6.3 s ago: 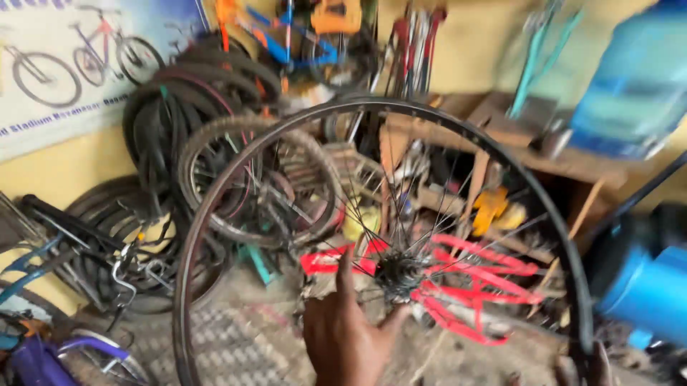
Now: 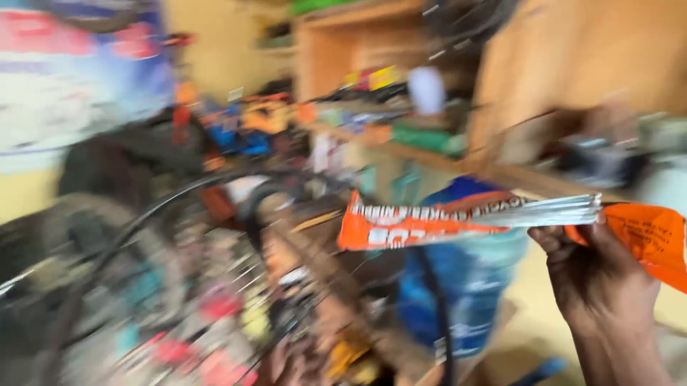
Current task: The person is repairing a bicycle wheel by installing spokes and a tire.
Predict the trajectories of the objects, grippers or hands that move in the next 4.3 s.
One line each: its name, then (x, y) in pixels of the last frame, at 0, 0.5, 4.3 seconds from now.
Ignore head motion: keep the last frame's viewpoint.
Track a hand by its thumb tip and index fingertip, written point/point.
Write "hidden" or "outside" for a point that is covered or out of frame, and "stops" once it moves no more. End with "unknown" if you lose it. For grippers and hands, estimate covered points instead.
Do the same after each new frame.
black spoked bicycle wheel without tire: hidden (200, 362) (105, 372)
orange packet of spokes: (505, 220) (305, 368) outside
right hand: (600, 217)/(593, 193) (380, 339)/(376, 333) (158, 181)/(161, 176)

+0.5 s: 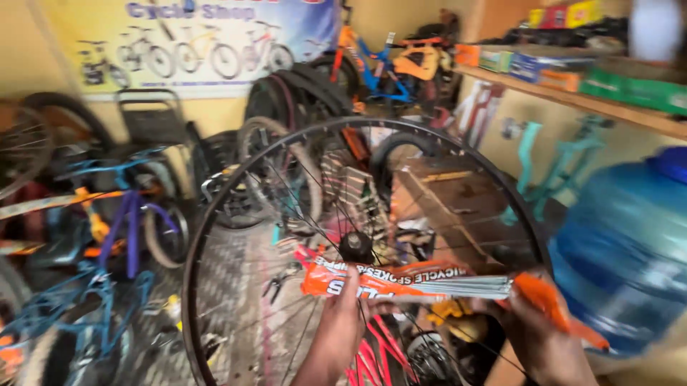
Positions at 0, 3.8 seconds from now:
black spoked bicycle wheel without tire: (355, 250) (288, 238)
orange packet of spokes: (440, 285) (327, 282)
left hand: (348, 268)/(383, 274) (292, 274)/(300, 267)
right hand: (523, 286)/(518, 281) (358, 93)/(359, 90)

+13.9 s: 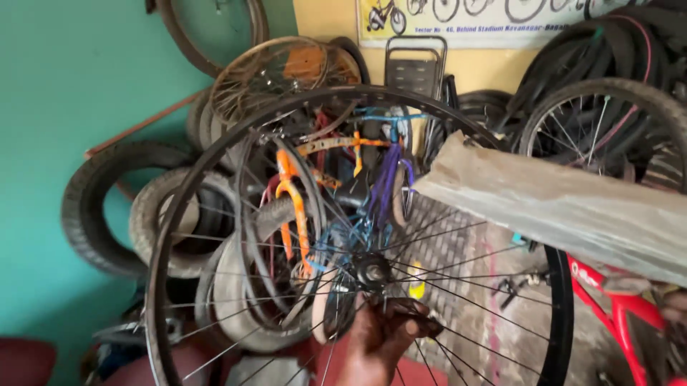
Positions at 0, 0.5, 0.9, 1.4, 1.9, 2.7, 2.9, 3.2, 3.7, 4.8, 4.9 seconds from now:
black spoked bicycle wheel without tire: (371, 270) (352, 168) (365, 161) (429, 270) (407, 338) (348, 345) (345, 348) (329, 338) stops
translucent beige bag of spokes: hidden hidden hidden outside outside (448, 382) outside (444, 383) (422, 357) (411, 340) (409, 339)
left hand: (412, 323)/(407, 300) (403, 254)/(406, 241) (396, 252)/(407, 234) (442, 343)/(458, 325) outside/(458, 384) outside outside (365, 364)/(376, 369) (421, 340)/(431, 348) (403, 330)/(414, 337) (404, 330)/(414, 336)

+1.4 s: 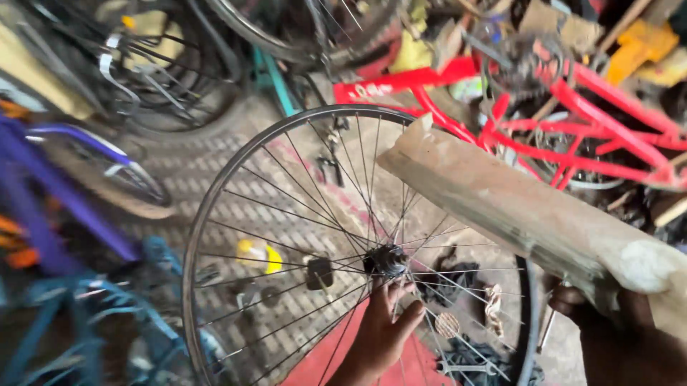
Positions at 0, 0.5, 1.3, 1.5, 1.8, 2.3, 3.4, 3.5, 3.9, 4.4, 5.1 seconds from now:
black spoked bicycle wheel without tire: (386, 263) (401, 381) outside outside outside stops
translucent beige bag of spokes: (537, 214) (496, 269) (470, 332) (462, 346) (445, 330) (398, 339) (376, 346) (375, 349) (369, 348) (376, 347) outside
left hand: (420, 307)/(393, 262) (433, 340)/(428, 304) outside outside outside (369, 322)/(381, 314) (360, 352)/(375, 339) (358, 349)/(372, 336) (354, 345)/(368, 329) (369, 345)/(380, 348) outside
right hand: (668, 282)/(624, 250) (541, 326)/(539, 306) (510, 384)/(514, 366) outside/(508, 377) outside/(505, 370) outside/(477, 378) outside outside outside/(455, 368) outside/(441, 370) outside

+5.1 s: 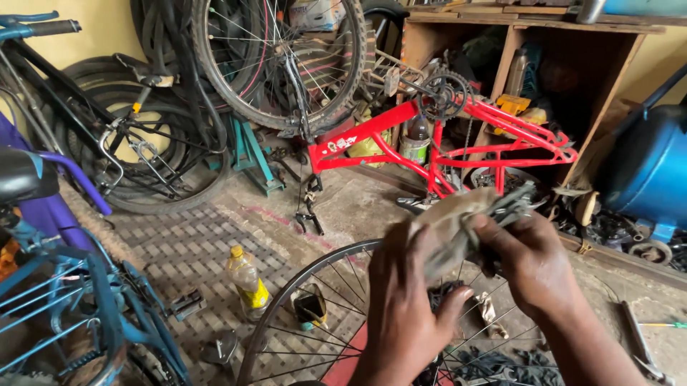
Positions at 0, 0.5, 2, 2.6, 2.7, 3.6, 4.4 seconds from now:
translucent beige bag of spokes: (449, 227) (438, 238) (441, 238) (438, 232) (439, 233) (445, 245) (412, 221)
single silver spoke: hidden hidden hidden hidden hidden (495, 174) (589, 133)
left hand: (471, 268)/(430, 223) (438, 280)/(420, 262) (442, 289)/(433, 271) (446, 284)/(428, 255) (446, 285)/(429, 256) (449, 294)/(437, 273) (415, 275)/(406, 246)
right hand: (485, 216)/(478, 231) (485, 197)/(479, 179) (491, 177)/(475, 174) (479, 202)/(477, 193) (479, 201)/(479, 192) (539, 127)/(528, 131) outside

